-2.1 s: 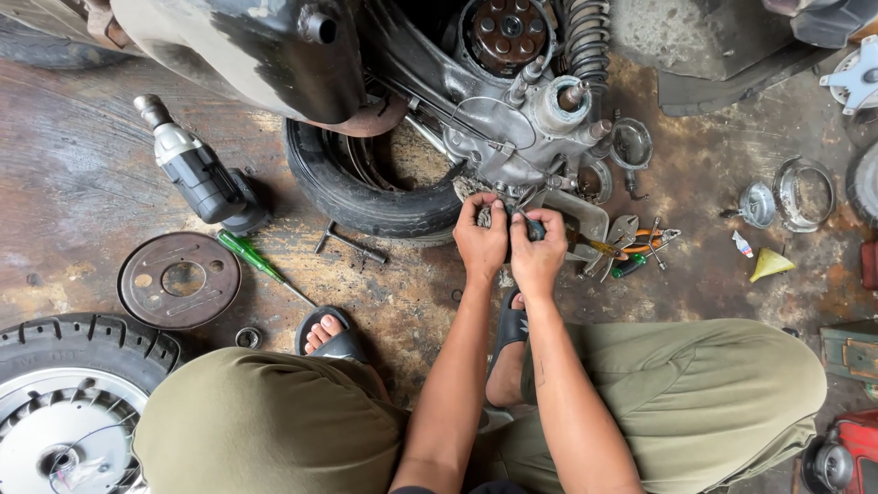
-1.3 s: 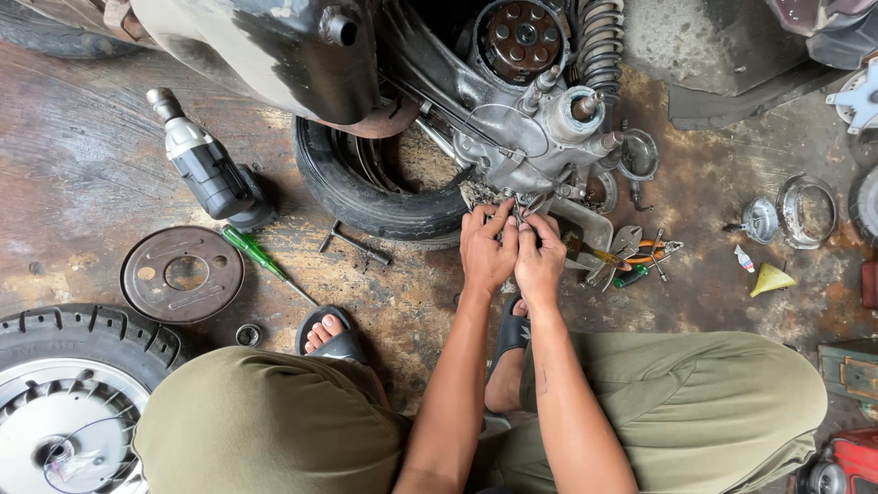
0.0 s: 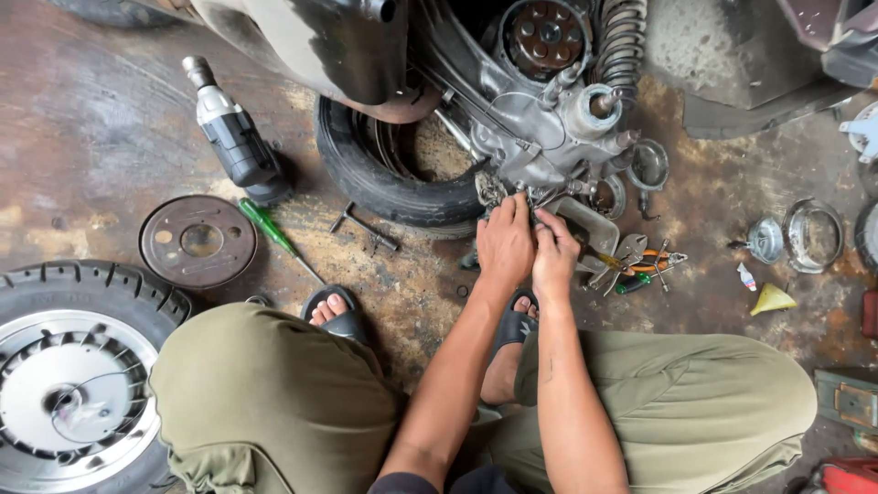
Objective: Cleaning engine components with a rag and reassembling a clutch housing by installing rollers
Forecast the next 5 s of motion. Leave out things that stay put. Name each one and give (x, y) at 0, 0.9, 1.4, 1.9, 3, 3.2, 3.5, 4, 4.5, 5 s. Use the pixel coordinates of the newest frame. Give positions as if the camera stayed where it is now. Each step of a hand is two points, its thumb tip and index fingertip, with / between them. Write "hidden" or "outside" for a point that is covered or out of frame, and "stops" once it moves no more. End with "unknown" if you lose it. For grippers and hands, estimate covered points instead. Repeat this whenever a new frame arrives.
dirty grey-blue rag: (492, 193) (491, 197) (490, 196) (488, 197) (505, 230) (506, 228) (503, 225) (504, 223) (503, 219) (488, 236)
left hand: (538, 229)/(522, 193) (529, 235)/(526, 197) (532, 232)/(520, 194) (528, 234)/(519, 196) (488, 206)/(482, 201) (500, 221)/(483, 212) (485, 213)/(488, 206) (493, 216)/(487, 212) (490, 219)/(484, 217) (481, 223)/(473, 225)
right hand: (535, 229)/(532, 213) (537, 234)/(534, 215) (534, 236)/(531, 217) (535, 233)/(531, 215) (540, 225)/(541, 214) (539, 212)/(536, 206) (525, 214)/(526, 205) (524, 216)/(527, 203) (545, 199)/(546, 190) (549, 192)/(544, 185)

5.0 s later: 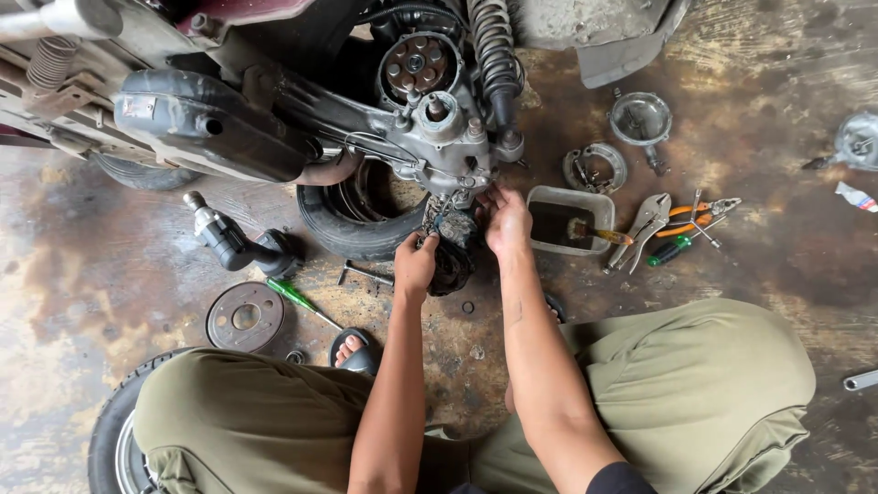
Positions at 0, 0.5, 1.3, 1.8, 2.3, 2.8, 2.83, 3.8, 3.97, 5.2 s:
dirty grey-blue rag: (454, 244) (455, 244) (452, 244) (452, 245) (451, 244) (459, 252) (457, 251) (434, 225) (449, 242) (465, 249)
left hand: (435, 236)/(436, 239) (438, 236)/(436, 240) (435, 234)/(436, 238) (434, 233)/(436, 238) (435, 233)/(437, 238) (427, 228)/(437, 231) (423, 226)/(433, 230) (418, 224)/(411, 214) (429, 230)/(430, 225) (446, 210)/(443, 210)
right hand: (503, 185)/(497, 180) (499, 187)/(497, 180) (496, 192)/(498, 186) (494, 194)/(496, 185) (494, 195)/(495, 183) (488, 202)/(482, 193) (479, 206)/(474, 197) (456, 220)/(459, 217) (449, 214)/(454, 212) (467, 216)/(472, 215)

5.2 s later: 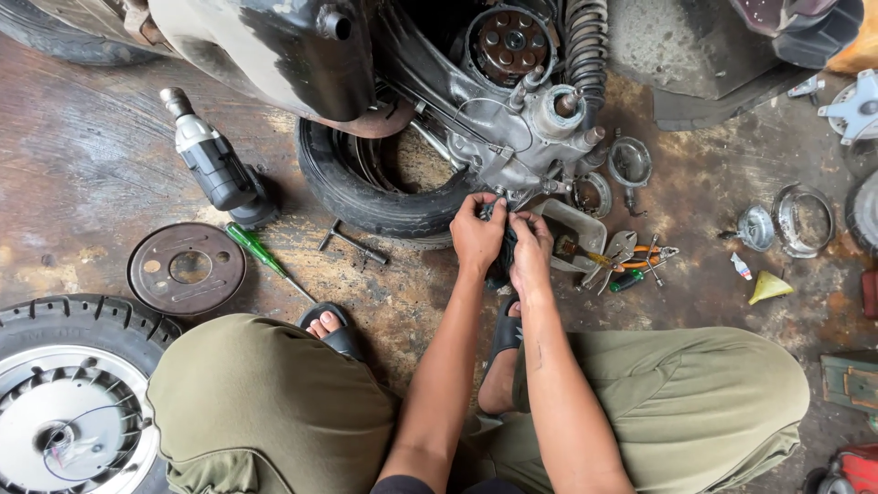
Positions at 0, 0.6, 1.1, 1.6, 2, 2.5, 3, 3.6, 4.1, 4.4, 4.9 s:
dirty grey-blue rag: (505, 247) (508, 255) (502, 260) (504, 259) (498, 247) (484, 216) (495, 229) (476, 244) (446, 261) (466, 265) (504, 254)
left hand: (502, 203)/(493, 202) (498, 203)/(500, 209) (488, 215)/(490, 220) (505, 225)/(504, 219) (488, 214)/(489, 212) (471, 208)/(473, 203) (496, 206)/(495, 198) (495, 205)/(490, 203) (507, 214)/(504, 195) (507, 218)/(506, 196) (494, 219)/(500, 208)
right hand: (512, 214)/(517, 214) (514, 220)/(519, 220) (504, 229)/(506, 224) (522, 213)/(523, 215) (515, 211)/(525, 202) (483, 218)/(496, 195) (504, 223)/(511, 212) (508, 222)/(515, 219) (518, 224)/(519, 223) stops

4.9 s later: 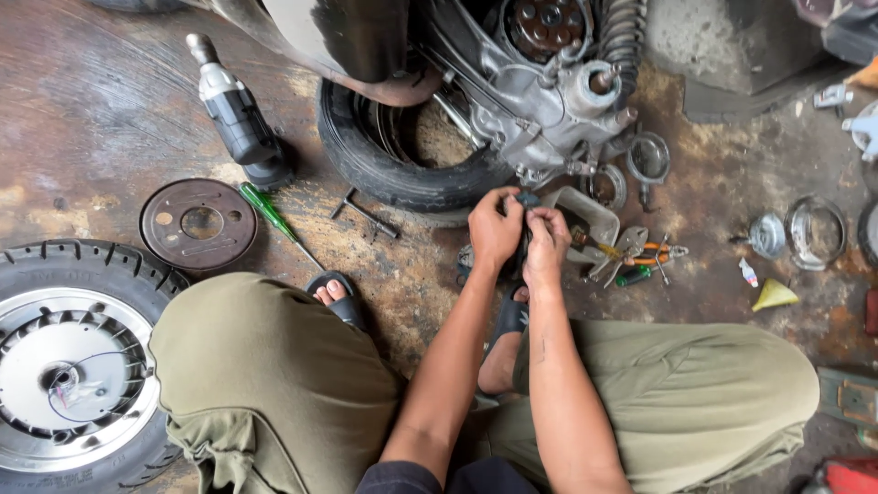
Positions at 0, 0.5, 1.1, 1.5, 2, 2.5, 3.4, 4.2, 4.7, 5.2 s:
dirty grey-blue rag: (519, 240) (506, 242) (502, 212) (491, 223) (467, 242) (469, 240) (506, 233) stops
left hand: (512, 203)/(519, 193) (502, 198)/(502, 198) (488, 186)/(495, 190) (475, 170)/(474, 174) (537, 197)/(501, 146) (543, 198)/(518, 142) (503, 157)/(516, 184) (503, 150)/(499, 161) (550, 145)/(518, 160) (548, 144)/(519, 160)
right hand: (529, 214)/(532, 208) (519, 205)/(519, 207) (504, 214)/(497, 207) (499, 220)/(497, 205) (516, 217)/(518, 210) (520, 217)/(525, 210) (533, 224)/(524, 222) (536, 220)/(528, 215) (535, 217)/(538, 209) (534, 221)/(530, 209)

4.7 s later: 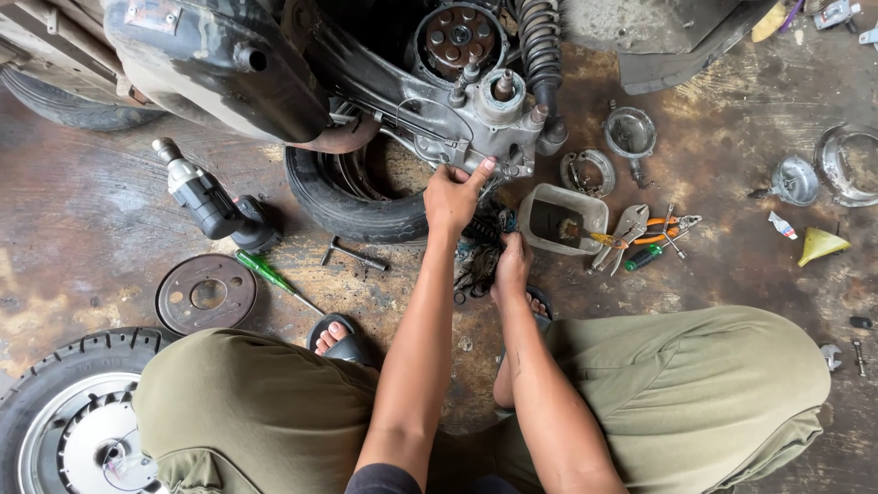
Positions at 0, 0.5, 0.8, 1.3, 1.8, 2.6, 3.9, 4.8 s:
dirty grey-blue rag: (481, 252) (481, 250) (478, 250) (476, 252) (469, 251) (455, 245) (543, 136) (537, 195)
left hand: (489, 166)/(467, 185) (486, 165)/(468, 185) (481, 170)/(469, 184) (450, 179)/(459, 197) (440, 193)/(449, 216) (418, 212)/(422, 230) (459, 210)/(467, 226) (477, 218)/(470, 206)
right hand: (506, 232)/(512, 222) (505, 236)/(503, 225) (505, 236)/(501, 228) (505, 237)/(499, 235) (494, 238)/(491, 233) (479, 219)/(487, 218) (522, 147)/(561, 136) (537, 185)/(561, 179)

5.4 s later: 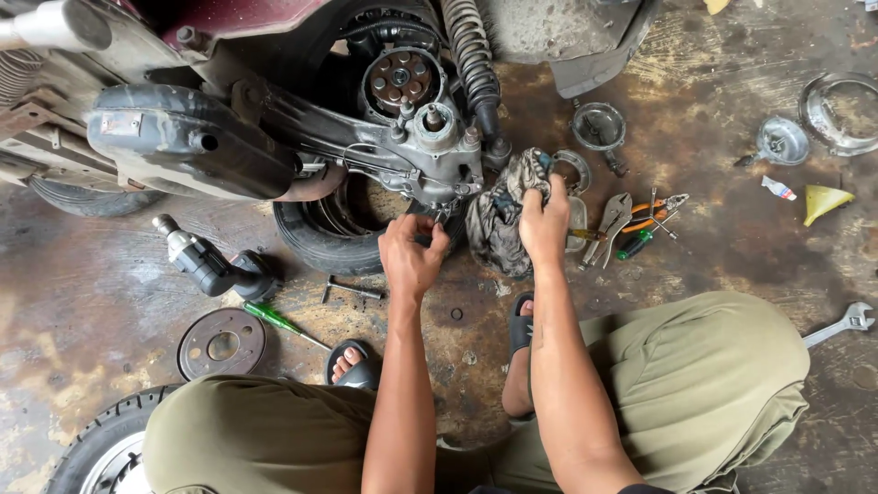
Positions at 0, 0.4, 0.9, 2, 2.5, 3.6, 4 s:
dirty grey-blue rag: (505, 217) (491, 235) (476, 228) (459, 251) stops
left hand: (441, 227)/(434, 231) (432, 224)/(425, 228) (433, 226)/(424, 227) (422, 199)/(419, 197) (432, 210)/(425, 212) (444, 223)/(443, 233) (446, 228)/(447, 233)
right hand: (523, 192)/(541, 174) (507, 199)/(504, 180) (499, 192)/(479, 186) (497, 232)/(489, 217) (494, 226)/(488, 211) (488, 229)/(480, 214) (487, 230)/(480, 215)

